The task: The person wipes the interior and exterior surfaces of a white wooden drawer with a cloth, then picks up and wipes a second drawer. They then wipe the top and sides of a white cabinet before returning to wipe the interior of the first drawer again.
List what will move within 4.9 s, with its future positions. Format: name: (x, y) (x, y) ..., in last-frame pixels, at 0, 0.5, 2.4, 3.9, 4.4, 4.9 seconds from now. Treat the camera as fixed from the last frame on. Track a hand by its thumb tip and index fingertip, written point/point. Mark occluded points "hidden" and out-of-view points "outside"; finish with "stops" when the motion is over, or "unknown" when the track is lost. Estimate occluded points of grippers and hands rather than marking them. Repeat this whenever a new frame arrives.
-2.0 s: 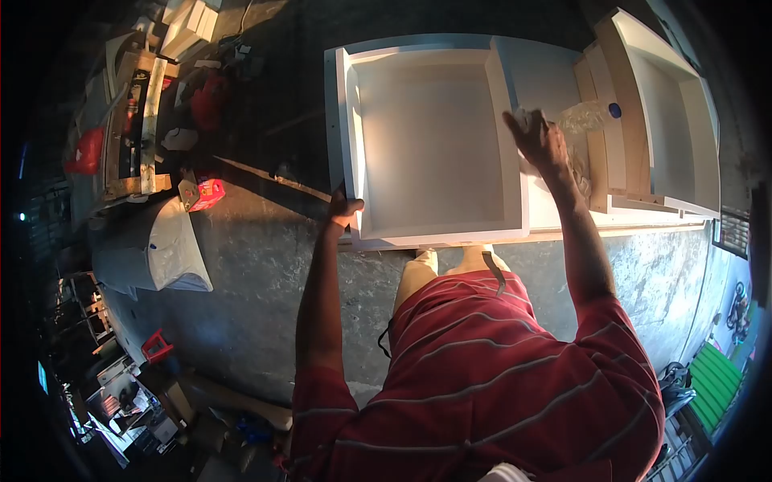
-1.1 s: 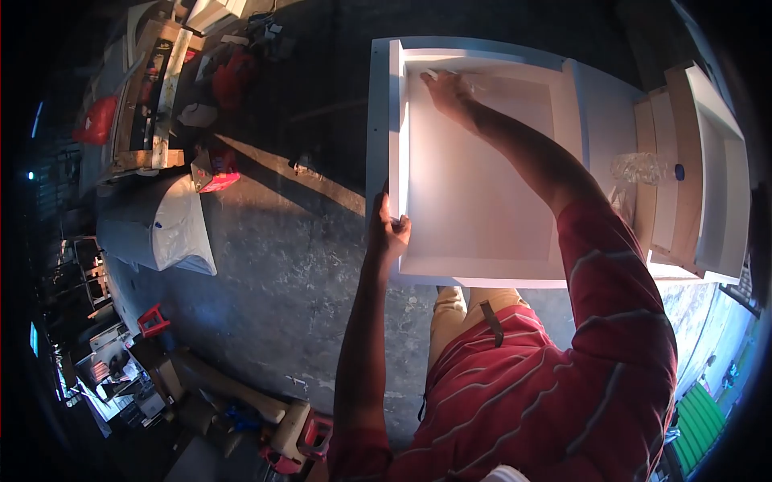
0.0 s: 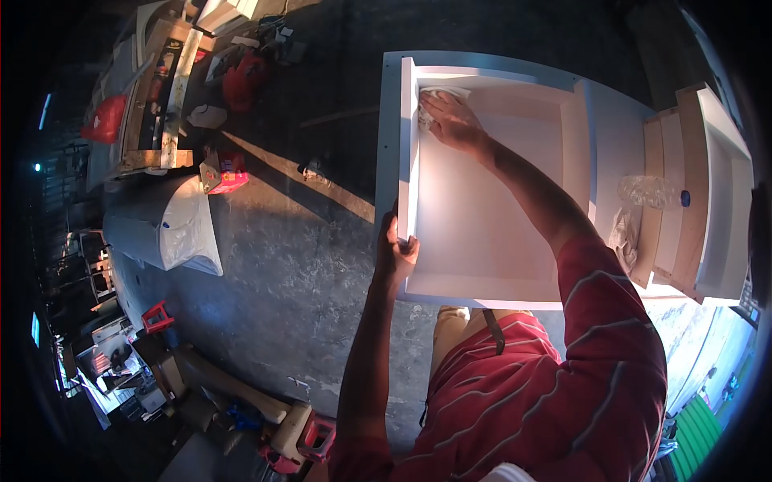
white wiping cloth: (439, 102) (433, 103) (433, 113) (424, 138) (442, 273) (441, 246)
left hand: (409, 232)/(402, 209) (408, 233)/(406, 209) (411, 232)/(409, 215) (411, 230)/(406, 215) (412, 213)/(403, 208) (411, 211)/(402, 193)
right hand: (433, 118)/(424, 96) (429, 110)/(424, 92) (420, 102)/(418, 99) (430, 168)/(422, 142) (443, 270)/(432, 267) (440, 247)/(436, 240)

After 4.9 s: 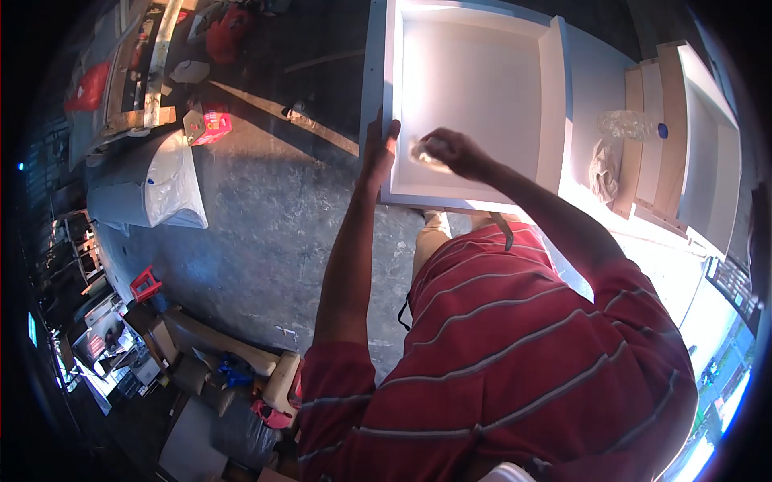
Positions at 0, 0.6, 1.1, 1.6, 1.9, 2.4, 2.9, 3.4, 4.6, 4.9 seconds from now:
white wiping cloth: (425, 152) (407, 163) (428, 177) (450, 187) (450, 188) (411, 171) (403, 181) (413, 174) (410, 170) (407, 174)
left hand: (396, 120)/(386, 106) (398, 119)/(396, 124) (401, 115)/(400, 116) (403, 114)/(405, 116) (406, 115)/(405, 113) (407, 113)/(402, 110) (406, 116)/(407, 116) (405, 114)/(402, 112) (402, 114)/(404, 119) (404, 114)/(406, 118)
right hand: (424, 152)/(419, 147) (410, 203)/(405, 196) (425, 203)/(418, 196) (406, 192)/(423, 180) (402, 191)/(417, 180) (399, 190)/(411, 176) (395, 183)/(407, 167) (406, 179)/(412, 167) (397, 178)/(410, 167) (394, 179)/(412, 166)

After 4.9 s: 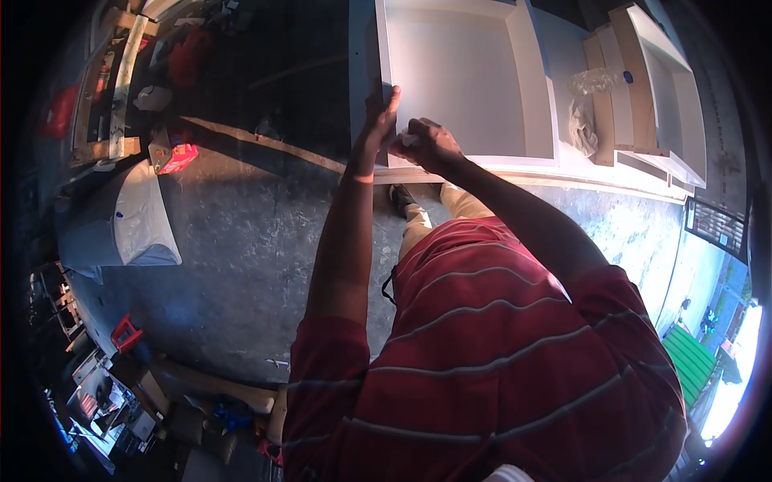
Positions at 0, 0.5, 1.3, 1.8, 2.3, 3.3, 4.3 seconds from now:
white wiping cloth: (408, 141) (403, 145) (415, 159) (409, 159) (388, 161) (442, 159) (397, 151)
right hand: (396, 147)/(411, 134) (393, 149)/(410, 134) (425, 177)/(412, 162) (420, 175)/(409, 162) (409, 175)/(393, 157) (453, 169)/(442, 148) (393, 155)/(398, 138)

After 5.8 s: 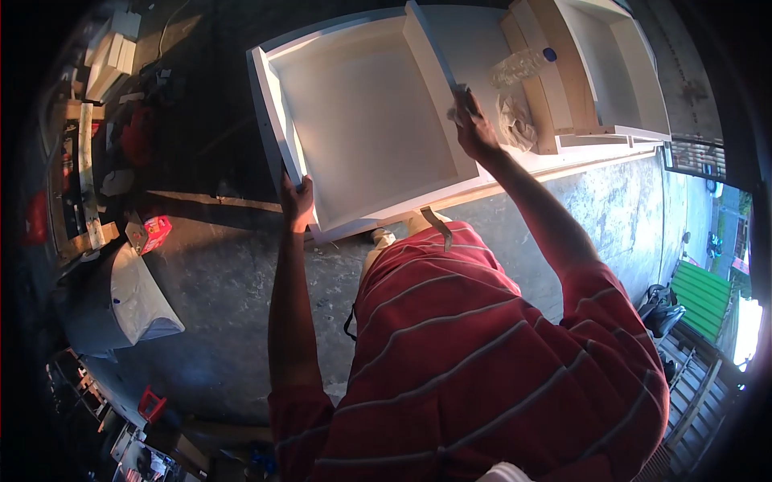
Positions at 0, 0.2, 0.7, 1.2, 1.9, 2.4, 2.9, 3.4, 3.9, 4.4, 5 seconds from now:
white wiping cloth: (460, 106) (429, 44) (313, 40) (258, 62) (314, 111) (301, 63) (339, 49) (285, 82) (303, 76) (302, 81) (295, 81)
right hand: (459, 113)/(456, 84) (432, 48)/(425, 22) (305, 37)/(310, 26) (251, 95)/(246, 92) (304, 126)/(290, 123) (291, 82)/(285, 78) (334, 49)/(331, 46) (287, 82)/(282, 72) (290, 93)/(277, 73) (293, 93)/(282, 80) (300, 92)/(289, 79)

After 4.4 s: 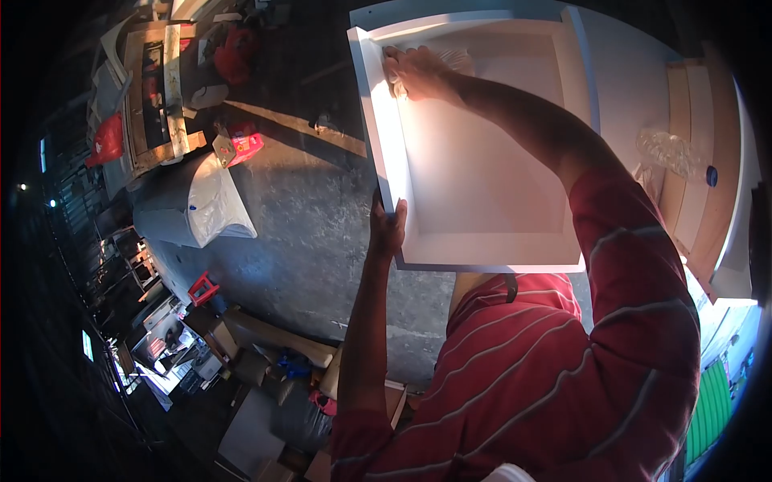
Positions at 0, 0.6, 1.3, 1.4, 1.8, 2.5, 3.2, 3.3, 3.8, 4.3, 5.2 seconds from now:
white wiping cloth: (422, 66) (414, 65) (418, 82) (441, 80) (417, 132) (424, 144) (529, 206) (516, 208) (528, 70) (527, 67) (352, 34)
left hand: (402, 198)/(392, 180) (401, 195)/(395, 181) (401, 195)/(393, 179) (402, 195)/(394, 179) (403, 193)/(396, 180) (403, 193)/(394, 180) (409, 187)/(397, 173) (409, 187)/(397, 172) (406, 192)/(395, 178) (404, 190)/(393, 178) (412, 224)/(402, 205)
right hand: (410, 78)/(397, 59) (418, 80)/(406, 61) (424, 81)/(418, 58) (442, 82)/(439, 50) (409, 143)/(404, 104) (442, 148)/(428, 123) (537, 223)/(536, 213) (522, 226)/(519, 216) (520, 63)/(525, 54) (525, 63)/(525, 66) (350, 47)/(339, 28)

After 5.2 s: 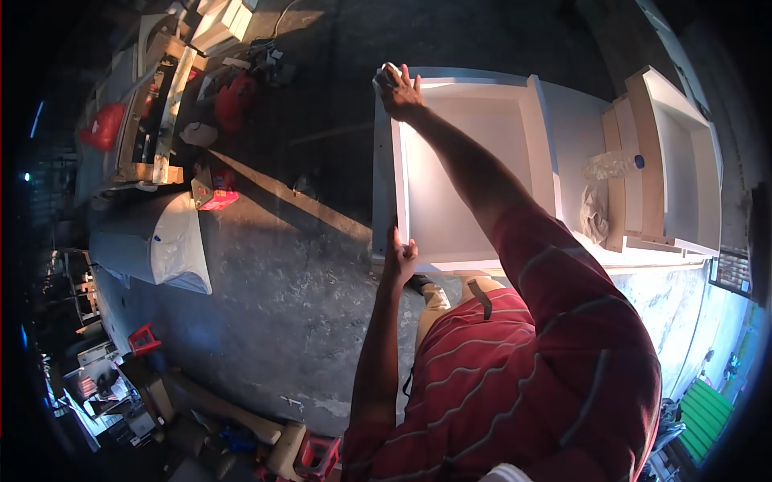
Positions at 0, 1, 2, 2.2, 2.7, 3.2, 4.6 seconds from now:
white wiping cloth: (385, 80) (458, 75) (423, 111) (428, 116) (522, 75) (496, 169) (463, 133)
left hand: (413, 235)/(403, 220) (408, 227)/(387, 203) (405, 198)/(384, 173) (403, 198)/(386, 173) (407, 196)/(390, 171) (408, 194)/(393, 169) (402, 200)/(388, 172)
right hand: (382, 88)/(376, 73) (458, 81)/(455, 77) (414, 115)/(414, 106) (428, 112)/(425, 105) (528, 64)/(513, 48) (481, 141)/(480, 142) (469, 122)/(472, 110)

